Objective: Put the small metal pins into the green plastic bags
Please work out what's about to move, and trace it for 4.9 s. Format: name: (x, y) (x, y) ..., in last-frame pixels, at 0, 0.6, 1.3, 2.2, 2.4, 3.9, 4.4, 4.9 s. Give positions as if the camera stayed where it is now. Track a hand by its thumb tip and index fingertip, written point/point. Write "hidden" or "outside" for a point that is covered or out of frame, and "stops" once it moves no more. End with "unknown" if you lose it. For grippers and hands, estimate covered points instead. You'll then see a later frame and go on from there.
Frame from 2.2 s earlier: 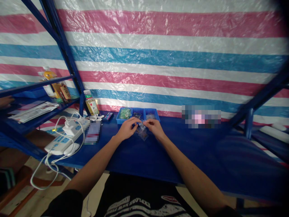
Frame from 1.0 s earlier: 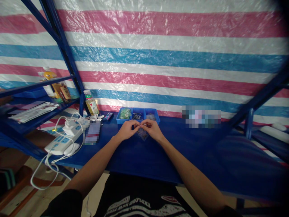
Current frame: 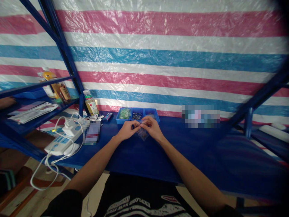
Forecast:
small clear plastic bag: (140, 127) (141, 126) (141, 122) (140, 126) (141, 124) (147, 117) (150, 119) hidden
right hand: (141, 125)/(142, 121) (141, 125)/(142, 127) (142, 123)/(144, 121) (141, 125)/(142, 125) (142, 123)/(146, 120) (150, 119)/(153, 111) (147, 121)/(146, 117) (144, 123)/(145, 118)

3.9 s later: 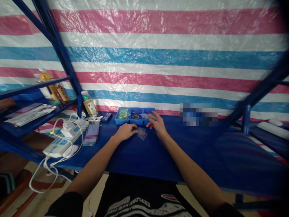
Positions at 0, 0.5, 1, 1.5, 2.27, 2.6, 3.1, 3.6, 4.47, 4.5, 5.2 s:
left hand: (139, 131)/(137, 129) (139, 133)/(136, 131) (139, 133)/(136, 131) (139, 133)/(137, 131) (140, 128)/(137, 127) (140, 127)/(137, 128) (140, 126)/(138, 129) (138, 123)/(138, 125) (140, 126)/(139, 127) stops
right hand: (149, 119)/(151, 110) (146, 121)/(144, 116) (143, 123)/(144, 117) (146, 117)/(150, 109) (140, 126)/(138, 126) (141, 125)/(138, 125) (140, 126)/(140, 127) stops

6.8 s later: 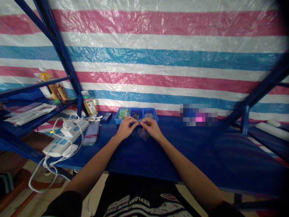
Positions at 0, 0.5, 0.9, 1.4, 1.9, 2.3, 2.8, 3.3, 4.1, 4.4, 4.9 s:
small clear plastic bag: (139, 124) (139, 122) (140, 123) (139, 122) (140, 121) (145, 113) (147, 116) (148, 117) (149, 117) hidden hidden
left hand: (138, 123)/(138, 123) (138, 123)/(136, 119) (136, 123)/(139, 122) (137, 122)/(137, 122) (137, 122)/(136, 120) (141, 131)/(143, 129) (141, 135)/(144, 131) (140, 135)/(143, 128) (140, 132)/(140, 131) (140, 129)/(141, 125) (138, 124)/(140, 124)
right hand: (140, 123)/(141, 124) (141, 123)/(142, 124) (142, 123)/(144, 119) (141, 123)/(141, 123) (142, 121)/(146, 118) (149, 117)/(147, 114) (148, 122)/(148, 115) (148, 123)/(148, 115) (151, 122)/(149, 116) (150, 120)/(148, 117) (141, 126)/(141, 123)

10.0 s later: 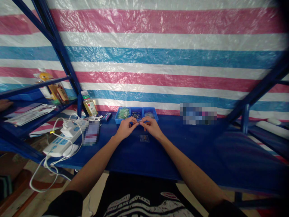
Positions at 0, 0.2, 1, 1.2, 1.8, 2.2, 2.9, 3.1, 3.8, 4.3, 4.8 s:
small clear plastic bag: (139, 123) (139, 122) (140, 123) (139, 122) (141, 121) (140, 122) (139, 124) (139, 124) (139, 123) (142, 119) (148, 116)
left hand: (139, 124)/(138, 123) (138, 124)/(139, 120) (137, 123)/(140, 121) (138, 123)/(139, 123) (137, 123)/(140, 121) (138, 123)/(139, 122) (138, 123)/(137, 123) (138, 123)/(138, 123) (138, 123)/(138, 124) (137, 121)/(136, 126) (144, 131)/(143, 129)
right hand: (140, 123)/(141, 124) (140, 123)/(142, 123) (142, 123)/(141, 121) (141, 123)/(141, 123) (142, 122)/(143, 118) (141, 123)/(140, 122) (140, 123)/(141, 120) (141, 123)/(141, 122) (140, 122)/(141, 124) (145, 118)/(147, 117) (146, 119)/(151, 109)

